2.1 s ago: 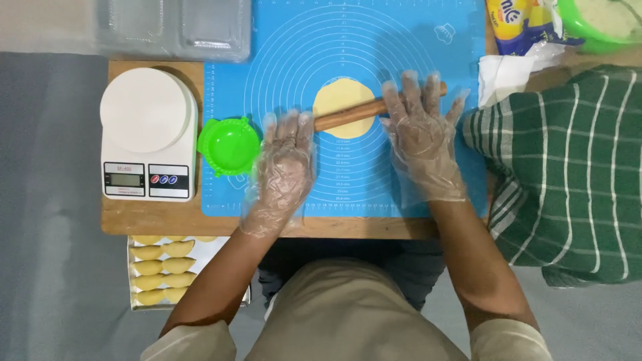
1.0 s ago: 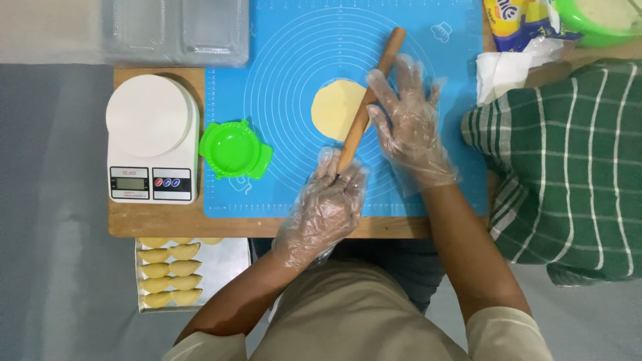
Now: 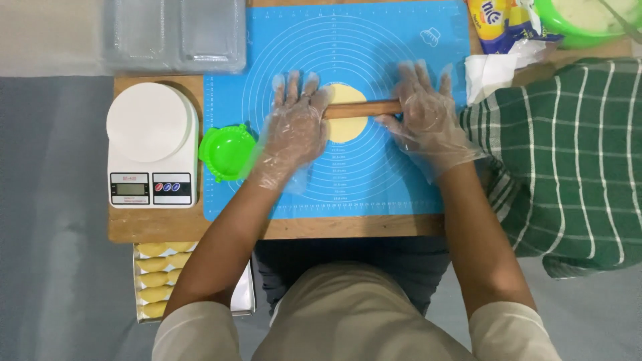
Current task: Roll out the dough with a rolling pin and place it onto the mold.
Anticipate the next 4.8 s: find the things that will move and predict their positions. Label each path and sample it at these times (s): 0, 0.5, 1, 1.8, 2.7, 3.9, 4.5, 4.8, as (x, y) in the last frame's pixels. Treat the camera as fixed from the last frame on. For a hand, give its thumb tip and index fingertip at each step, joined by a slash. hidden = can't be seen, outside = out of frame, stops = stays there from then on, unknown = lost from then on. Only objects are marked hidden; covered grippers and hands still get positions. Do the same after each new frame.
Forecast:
wooden rolling pin: (367, 108) (376, 133) (381, 134) (362, 104) (373, 132) (364, 124) (370, 119) (366, 103)
left hand: (325, 121)/(329, 88) (336, 120)/(343, 86) (331, 130)/(333, 104) (330, 112)/(328, 81) (324, 129)/(330, 107) (315, 115)/(326, 95) (339, 115)/(323, 81) (334, 68)/(324, 36)
right hand: (378, 119)/(399, 66) (372, 164)/(411, 122) (403, 156)/(408, 125) (365, 66)/(375, 28) (392, 144)/(405, 130) (400, 143)/(390, 121) (386, 123)/(376, 93) (386, 84)/(399, 49)

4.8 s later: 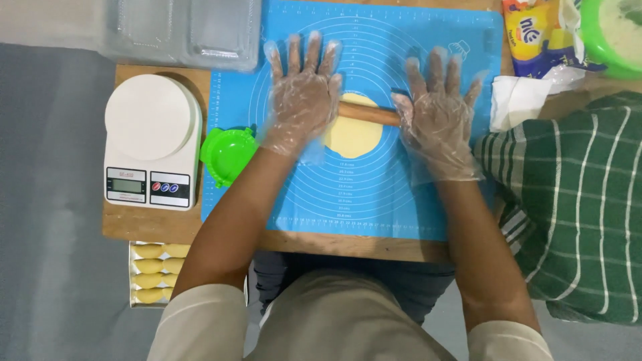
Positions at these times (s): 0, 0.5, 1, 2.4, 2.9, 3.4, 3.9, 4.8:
wooden rolling pin: (371, 114) (368, 114) (372, 124) (355, 117) (360, 121) (353, 121) (354, 135) (368, 123)
left hand: (340, 76)/(333, 39) (338, 80)/(338, 41) (320, 151)/(308, 110) (311, 151)/(307, 115) (310, 171)/(327, 134) (310, 124)/(307, 87) (314, 151)/(317, 120) (348, 86)/(348, 50)
right hand: (394, 95)/(412, 60) (381, 122)/(401, 76) (381, 106)/(389, 106) (373, 110)/(379, 76) (377, 114)/(376, 83) (366, 131)/(377, 118) (376, 139)/(386, 109) (390, 117)/(404, 87)

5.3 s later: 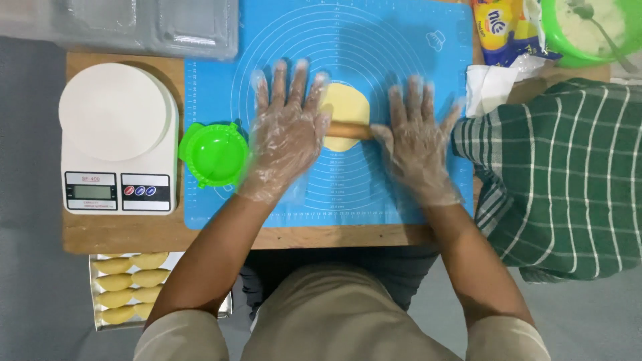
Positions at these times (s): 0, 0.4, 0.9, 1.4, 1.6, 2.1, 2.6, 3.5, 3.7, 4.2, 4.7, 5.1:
wooden rolling pin: (353, 130) (353, 112) (359, 135) (355, 116) (354, 105) (349, 112) (357, 116) (359, 106) (355, 113) (356, 91) (357, 93) (359, 100)
left hand: (330, 110)/(326, 70) (333, 87)/(324, 46) (334, 123)/(346, 89) (323, 98)/(317, 65) (321, 80)/(313, 48) (305, 134)/(313, 97) (299, 151)/(317, 122) (321, 61)/(310, 27) (316, 106)/(304, 70) (331, 51)/(324, 5) (333, 51)/(341, 16) (329, 84)/(327, 39)
right hand: (374, 128)/(396, 87) (375, 83)/(383, 41) (376, 148)/(396, 114) (384, 119)/(390, 104) (388, 91)/(390, 60) (380, 107)/(379, 74) (378, 107)/(374, 92) (370, 108)/(384, 75) (367, 122)/(373, 84) (376, 103)/(382, 66) (376, 119)/(389, 72) (380, 115)/(384, 80)

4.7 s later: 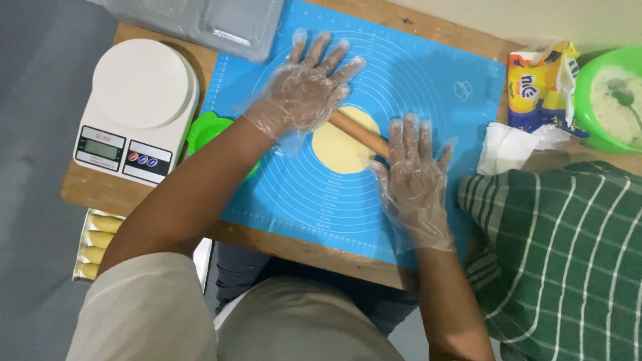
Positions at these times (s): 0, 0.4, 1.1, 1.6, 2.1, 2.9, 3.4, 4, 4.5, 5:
wooden rolling pin: (361, 134) (359, 142) (347, 139) (338, 143) (343, 166) (346, 170) (355, 160) (341, 182) (350, 163) (344, 176)
left hand: (347, 90)/(362, 59) (333, 120)/(339, 78) (322, 147)/(318, 104) (311, 164)/(318, 123) (314, 169)/(326, 136) (312, 170)/(323, 140) (307, 156)/(322, 131) (316, 169)/(334, 139) (343, 130)/(350, 100) (303, 176)/(313, 144)
right hand: (373, 163)/(395, 123) (376, 161)/(388, 129) (365, 122)/(383, 92) (367, 130)/(377, 95) (348, 203)/(385, 171) (352, 196)/(391, 164) (369, 166)/(399, 135) (345, 196)/(374, 177) (372, 158)/(399, 124) (367, 176)/(375, 164)

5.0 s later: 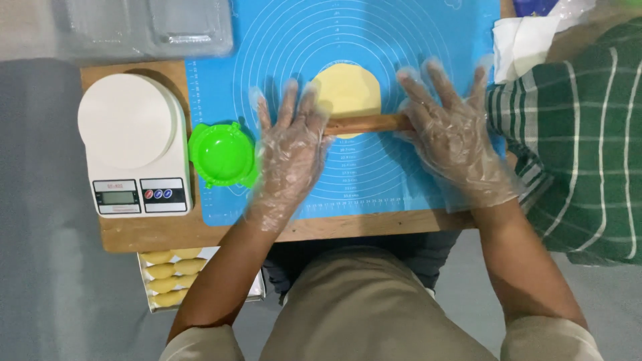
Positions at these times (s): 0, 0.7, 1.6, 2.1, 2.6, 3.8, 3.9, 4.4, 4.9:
wooden rolling pin: (371, 123) (342, 103) (355, 125) (345, 97) (351, 118) (351, 116) (350, 129) (359, 103) (354, 126)
left hand: (329, 139)/(329, 103) (309, 87)/(280, 44) (324, 143)/(300, 104) (311, 54)/(307, 8) (314, 114)/(296, 72) (318, 126)/(300, 83) (314, 136)/(298, 95) (327, 43)/(315, 1) (322, 82)/(312, 44)
right hand: (395, 114)/(404, 97) (340, 51)/(344, 0) (372, 118)/(367, 74) (370, 71)/(386, 24) (377, 120)/(384, 95) (374, 118)/(381, 87) (375, 123)/(389, 104) (385, 76)/(404, 27) (361, 141)/(375, 90)

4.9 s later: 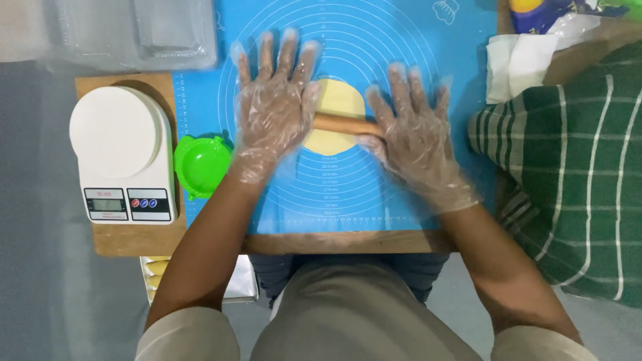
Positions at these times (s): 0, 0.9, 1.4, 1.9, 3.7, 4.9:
wooden rolling pin: (351, 126) (363, 120) (340, 122) (347, 121) (360, 94) (360, 123)
left hand: (319, 80)/(310, 40) (342, 80)/(345, 38) (293, 110)/(298, 71) (315, 84)/(308, 41) (294, 197)/(297, 195) (242, 177)/(261, 144)
right hand: (358, 142)/(372, 89) (360, 173)/(394, 123) (389, 132)/(378, 113) (371, 136)/(381, 99) (371, 110)/(382, 66) (372, 128)/(375, 109)

